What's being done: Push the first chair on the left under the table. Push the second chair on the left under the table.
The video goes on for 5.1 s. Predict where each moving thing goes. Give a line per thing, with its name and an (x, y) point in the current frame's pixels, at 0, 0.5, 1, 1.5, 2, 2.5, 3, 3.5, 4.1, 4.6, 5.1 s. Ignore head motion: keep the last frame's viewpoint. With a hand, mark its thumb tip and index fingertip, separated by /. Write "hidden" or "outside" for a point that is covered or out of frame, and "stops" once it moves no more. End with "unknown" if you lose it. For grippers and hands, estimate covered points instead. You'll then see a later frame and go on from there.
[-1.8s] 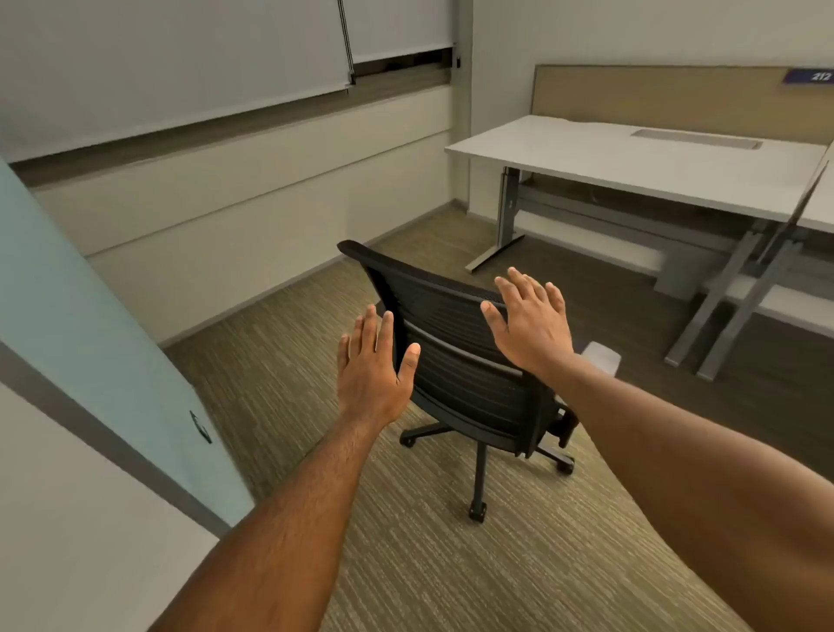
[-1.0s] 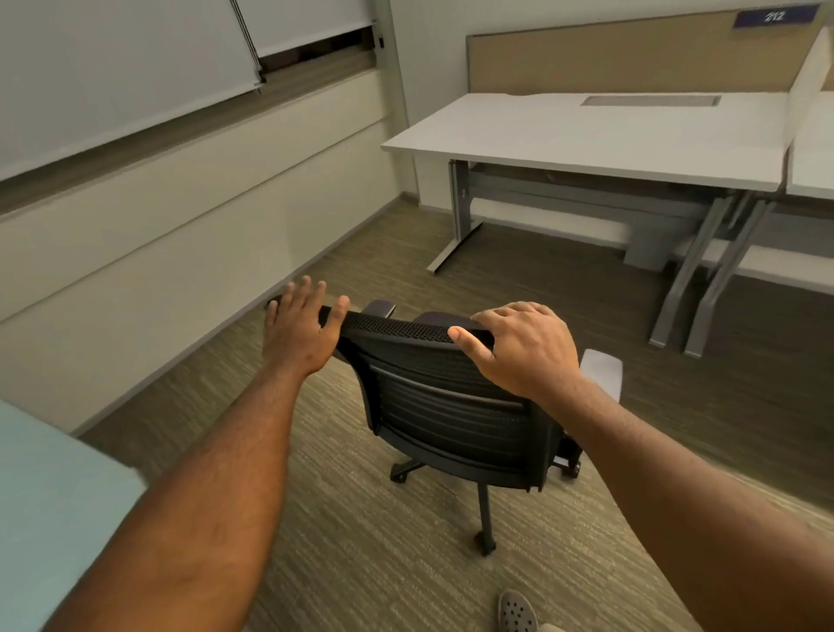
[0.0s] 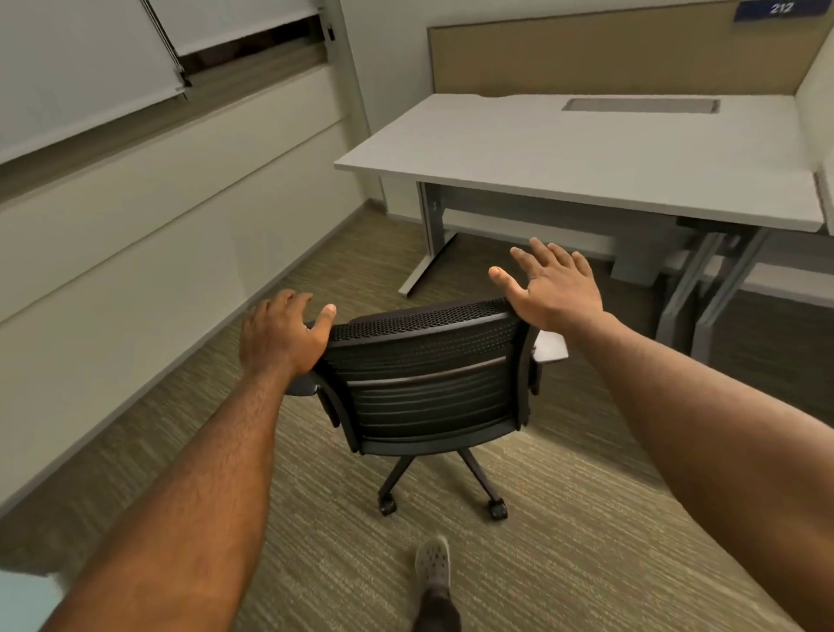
black mesh-back office chair: (430, 388) (386, 302) (366, 247) (400, 288) stops
left hand: (329, 306)/(306, 296) (303, 235)/(290, 239) (310, 187)/(287, 192) (399, 204)/(384, 190) (613, 297)/(607, 272) outside unknown
right hand: (494, 270)/(515, 248) (448, 218)/(460, 226) (423, 185)/(439, 175) (456, 217)/(477, 196) (667, 332)/(722, 319) outside unknown

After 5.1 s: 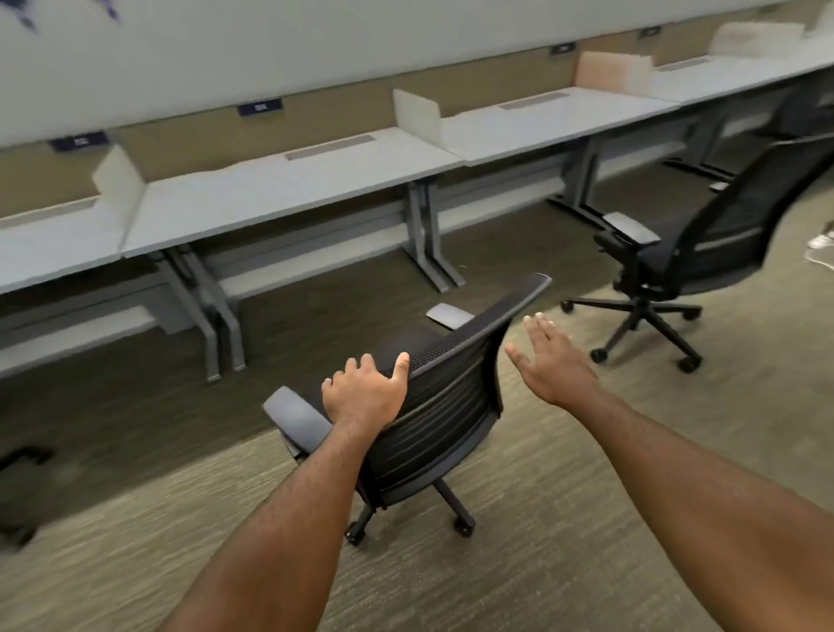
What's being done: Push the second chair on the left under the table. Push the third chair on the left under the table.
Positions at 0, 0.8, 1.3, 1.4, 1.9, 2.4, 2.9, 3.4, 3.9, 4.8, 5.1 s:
black mesh-back office chair: (424, 397) (394, 397) (394, 338) (392, 330) (397, 294) (399, 259) (516, 246) stops
left hand: (401, 356)/(363, 362) (267, 313)/(251, 309) (281, 262)/(282, 265) (287, 251)/(289, 256) (307, 218)/(308, 228) (345, 181)/(326, 177) (376, 188)/(359, 187) (430, 195)/(417, 187) (578, 231)/(568, 214) outside outside
right hand: (508, 343)/(529, 316) (444, 282)/(455, 282) (419, 239)/(438, 238) (419, 224)/(438, 228) (424, 197)/(437, 201) (422, 167)/(436, 168) (425, 180)/(435, 168) (462, 206)/(473, 196) (607, 244)/(629, 241) outside outside

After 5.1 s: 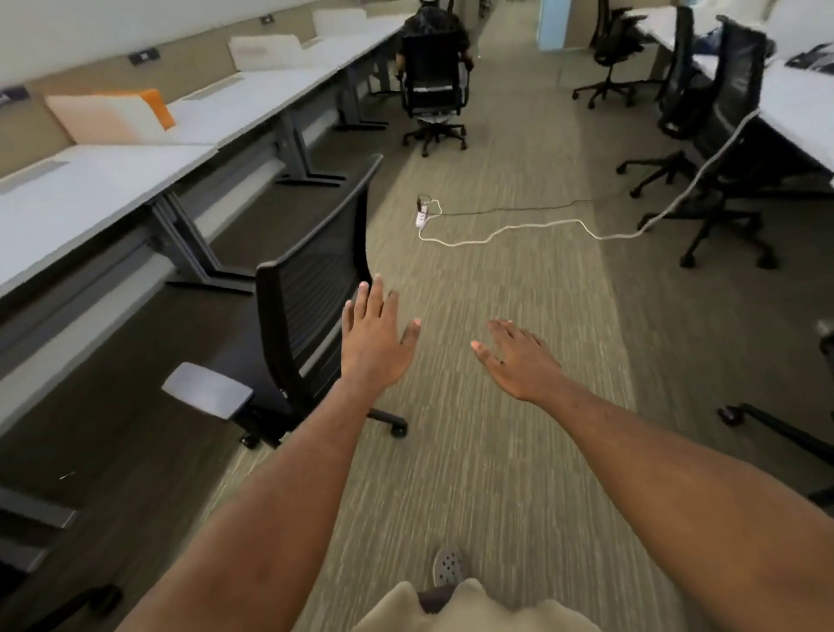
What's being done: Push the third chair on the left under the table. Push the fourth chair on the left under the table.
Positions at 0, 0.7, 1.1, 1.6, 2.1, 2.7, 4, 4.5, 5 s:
black mesh-back office chair: (306, 332) (329, 335) (313, 345) (262, 332) (220, 302) (196, 285) hidden hidden hidden
left hand: (415, 318)/(391, 288) (309, 213)/(291, 252) (258, 218)/(260, 255) (155, 217)/(158, 249) (92, 200)/(91, 219) (70, 185)/(58, 201) (49, 429)/outside outside unknown
right hand: (478, 344)/(492, 320) (354, 178)/(356, 178) (323, 167)/(330, 183) (265, 161)/(276, 177) (210, 150)/(221, 167) (178, 140)/(196, 154) (25, 418)/outside outside unknown

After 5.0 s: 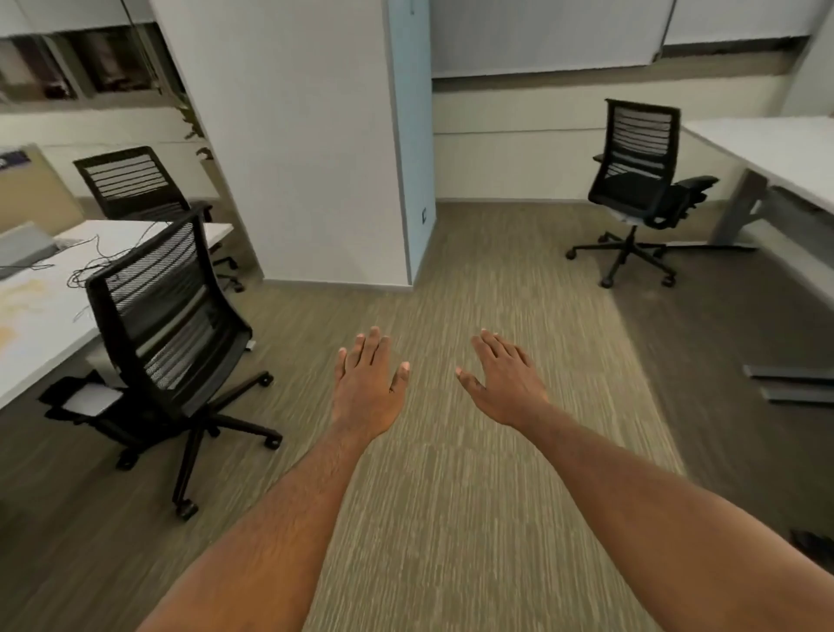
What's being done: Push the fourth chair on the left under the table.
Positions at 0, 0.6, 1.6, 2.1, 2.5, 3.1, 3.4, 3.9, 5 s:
left hand: (401, 363)/(382, 334) (410, 237)/(404, 225) (497, 165)/(493, 162) (520, 149)/(517, 145) (542, 132)/(541, 128) (584, 110)/(584, 105) (606, 94)/(607, 91) (613, 97)/(611, 106) (640, 91)/(644, 96)
right hand: (461, 367)/(477, 332) (450, 244)/(466, 229) (528, 173)/(542, 168) (548, 155)/(562, 152) (567, 138)/(581, 135) (641, 97)/(656, 98) (655, 103)/(666, 112) (642, 103)/(650, 116) (658, 95)/(671, 110)

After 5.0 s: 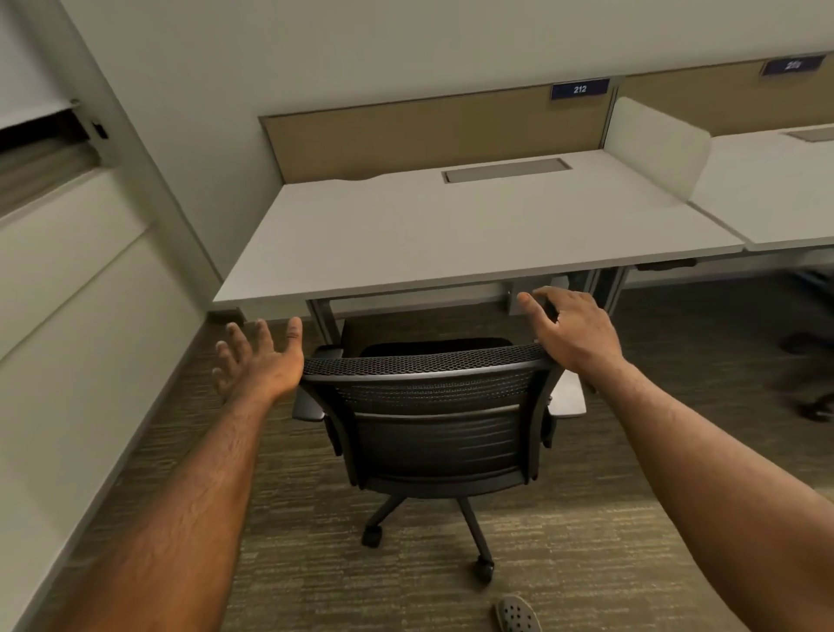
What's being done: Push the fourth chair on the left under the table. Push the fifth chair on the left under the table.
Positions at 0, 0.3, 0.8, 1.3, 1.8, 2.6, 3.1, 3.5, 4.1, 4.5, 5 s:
black mesh-back office chair: (440, 427) (449, 397) (454, 358) (459, 340) (457, 337) (492, 345) stops
left hand: (298, 321)/(262, 320) (340, 290)/(299, 289) (371, 251)/(335, 251) (379, 232)/(346, 235) (376, 230)/(345, 231) (454, 301)/(424, 275) (749, 407)/(709, 347) outside unknown
right hand: (525, 296)/(536, 297) (534, 255)/(543, 253) (534, 219)/(540, 218) (532, 203)/(540, 205) (531, 202)/(540, 205) (572, 302)/(586, 283) outside outside unknown

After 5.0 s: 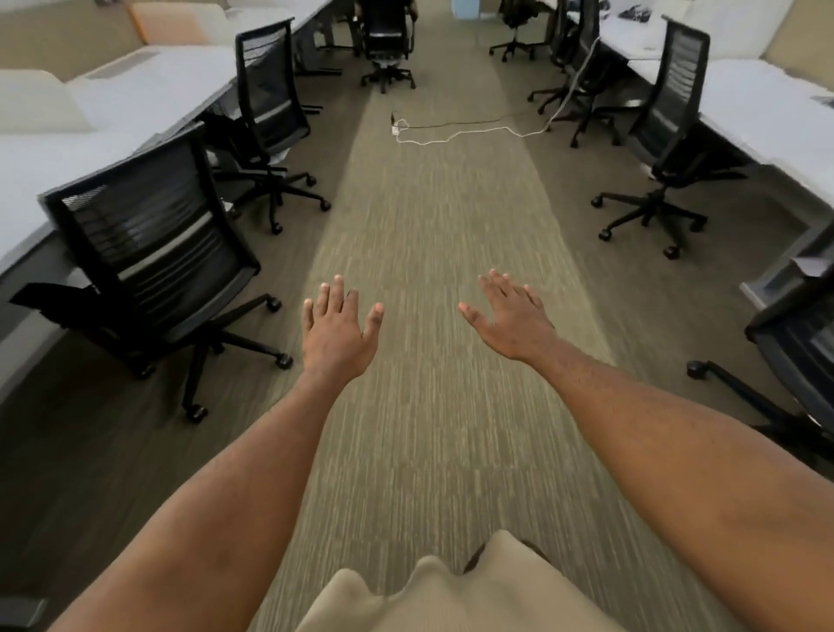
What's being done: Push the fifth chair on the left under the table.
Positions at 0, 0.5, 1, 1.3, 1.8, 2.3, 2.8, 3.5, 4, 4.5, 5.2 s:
black mesh-back office chair: (159, 261) (159, 261) (159, 261) (159, 261) (177, 260) (196, 255) (186, 263) (122, 278) (67, 275) (39, 262) (36, 232)
left hand: (376, 307)/(349, 290) (267, 227)/(239, 226) (166, 183)/(126, 182) (116, 161)/(74, 163) (86, 154)/(85, 201) (130, 159)/(133, 204) (92, 190)/(88, 217) outside outside outside outside
right hand: (467, 305)/(487, 275) (340, 217)/(348, 203) (250, 174)/(247, 164) (198, 143)/(193, 130) (167, 127)/(177, 138) (178, 123)/(185, 131) (155, 126)/(158, 138) (81, 152)/(82, 157) (30, 168)/(30, 167) (11, 173)/(4, 155) (59, 162)/(56, 141)

